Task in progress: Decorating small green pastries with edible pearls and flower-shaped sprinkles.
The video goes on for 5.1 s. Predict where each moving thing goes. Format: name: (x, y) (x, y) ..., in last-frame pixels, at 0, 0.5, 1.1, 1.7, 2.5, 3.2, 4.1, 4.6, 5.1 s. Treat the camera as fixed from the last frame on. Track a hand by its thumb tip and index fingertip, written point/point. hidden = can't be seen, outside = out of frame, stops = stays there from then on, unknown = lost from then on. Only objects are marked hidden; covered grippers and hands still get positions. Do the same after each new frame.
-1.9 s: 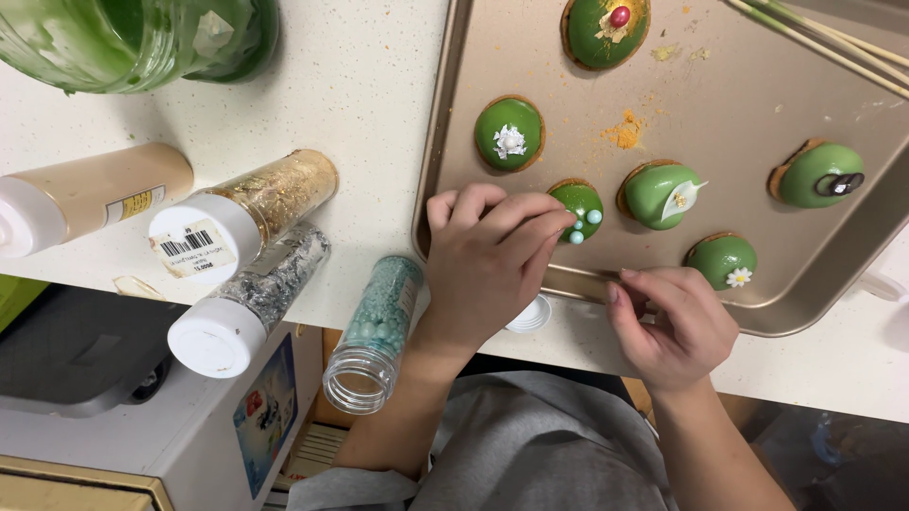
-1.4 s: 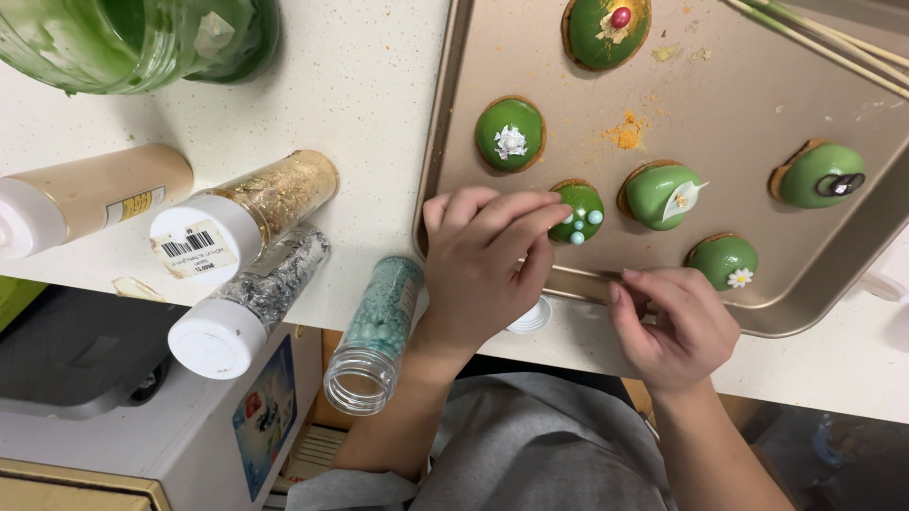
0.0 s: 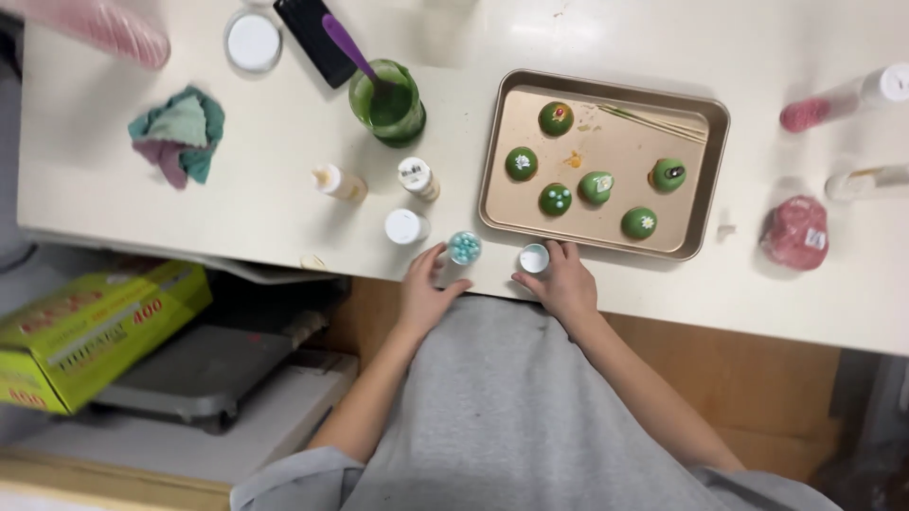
clear jar of teal pearls: (463, 250) (469, 264) (462, 260) (473, 254) (483, 257) hidden hidden hidden (476, 245)
white lid of the teal pearl jar: (534, 258) (525, 247) (530, 239) (493, 235) (478, 249) (479, 250) (484, 245) (490, 245) (452, 262)
left hand: (467, 282)/(443, 245) (474, 273)/(474, 245) (475, 270)/(473, 238) (485, 269)/(477, 231) (485, 271)/(482, 230) (485, 265)/(484, 228) (502, 280)/(482, 220) (504, 263)/(502, 224) (468, 264)/(464, 236)
right hand: (517, 276)/(544, 245) (516, 255)/(538, 233) (544, 232)/(526, 237) (490, 247)/(497, 214) (470, 271)/(482, 229) (473, 276)/(477, 226) (583, 267)/(584, 264) (557, 280)/(560, 276) (488, 251)/(489, 243)

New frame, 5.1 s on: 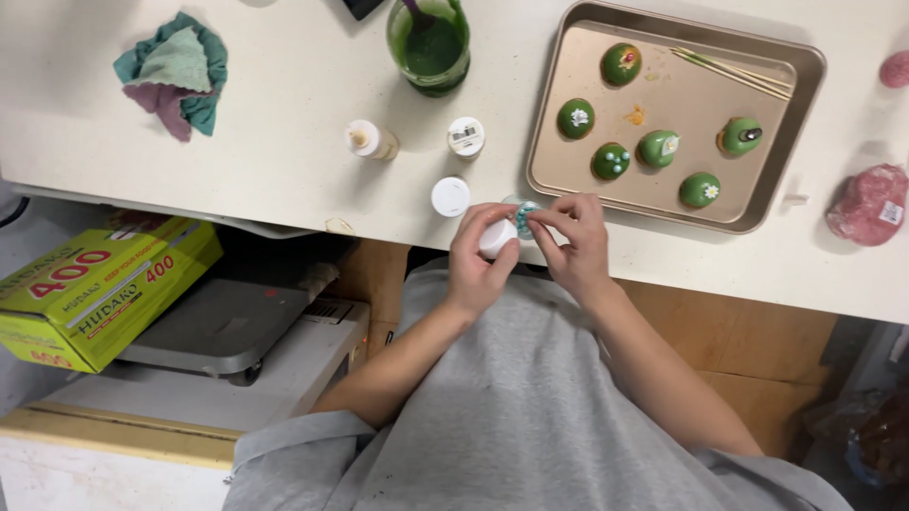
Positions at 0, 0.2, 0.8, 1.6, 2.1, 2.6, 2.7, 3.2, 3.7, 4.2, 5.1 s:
clear jar of teal pearls: (523, 219) (526, 220) (539, 229) (564, 248) (564, 215) (577, 287) (615, 350) (569, 294) (535, 252) (509, 221) (563, 325)
white lid of the teal pearl jar: (497, 238) (498, 232) (537, 224) (559, 211) (554, 176) (572, 262) (607, 286) (683, 304) (631, 323) (511, 215) (574, 326)
jar of silver flakes: (450, 197) (450, 197) (450, 197) (450, 197) (450, 197) (450, 197) (450, 197) (450, 197) (450, 197) (450, 197) (527, 298)
jar of gold flakes: (466, 139) (466, 139) (466, 139) (466, 139) (466, 139) (466, 139) (466, 139) (466, 139) (466, 139) (466, 139) (579, 268)
left hand: (515, 241)/(513, 209) (515, 236)/(511, 206) (561, 236)/(561, 200) (596, 241)/(618, 173) (582, 182)/(575, 137) (610, 287)/(619, 237) (633, 327)/(657, 293) (738, 346)/(766, 258) (673, 332)/(686, 289) (468, 250)/(442, 182) (536, 312)/(544, 285)
right hand: (534, 225)/(536, 216) (536, 228)/(532, 218) (524, 243)/(542, 200) (532, 268)/(549, 229) (534, 225)/(567, 173) (550, 309)/(555, 273) (587, 339)/(566, 284) (631, 323)/(626, 265) (610, 342)/(584, 287) (489, 233)/(501, 195) (535, 342)/(545, 297)

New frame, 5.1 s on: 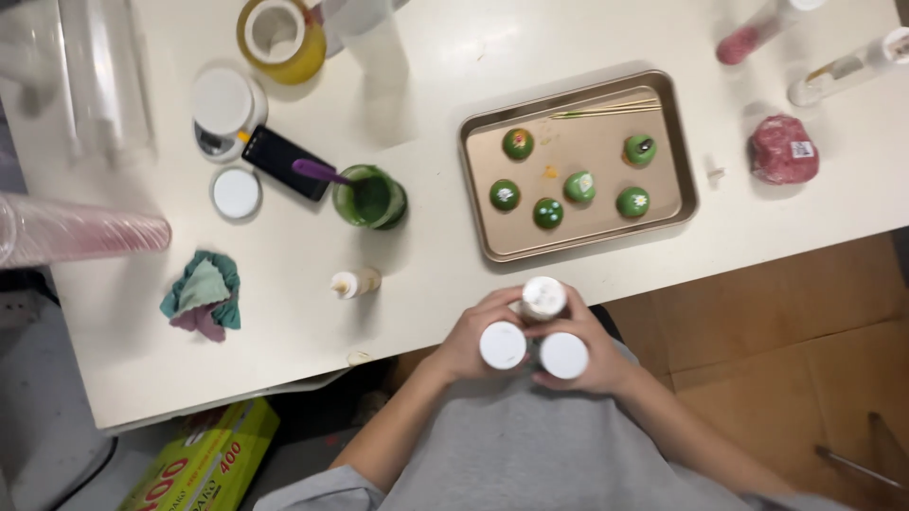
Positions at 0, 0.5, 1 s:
clear jar of teal pearls: (554, 358) (887, 416) outside
white lid of the teal pearl jar: (564, 355) outside outside
jar of silver flakes: (503, 346) (884, 353) outside
jar of gold flakes: (541, 302) outside outside
left hand: (525, 355)/(519, 329) (823, 358)/(810, 299) outside
right hand: (538, 384)/(526, 339) (887, 438)/(895, 387) outside

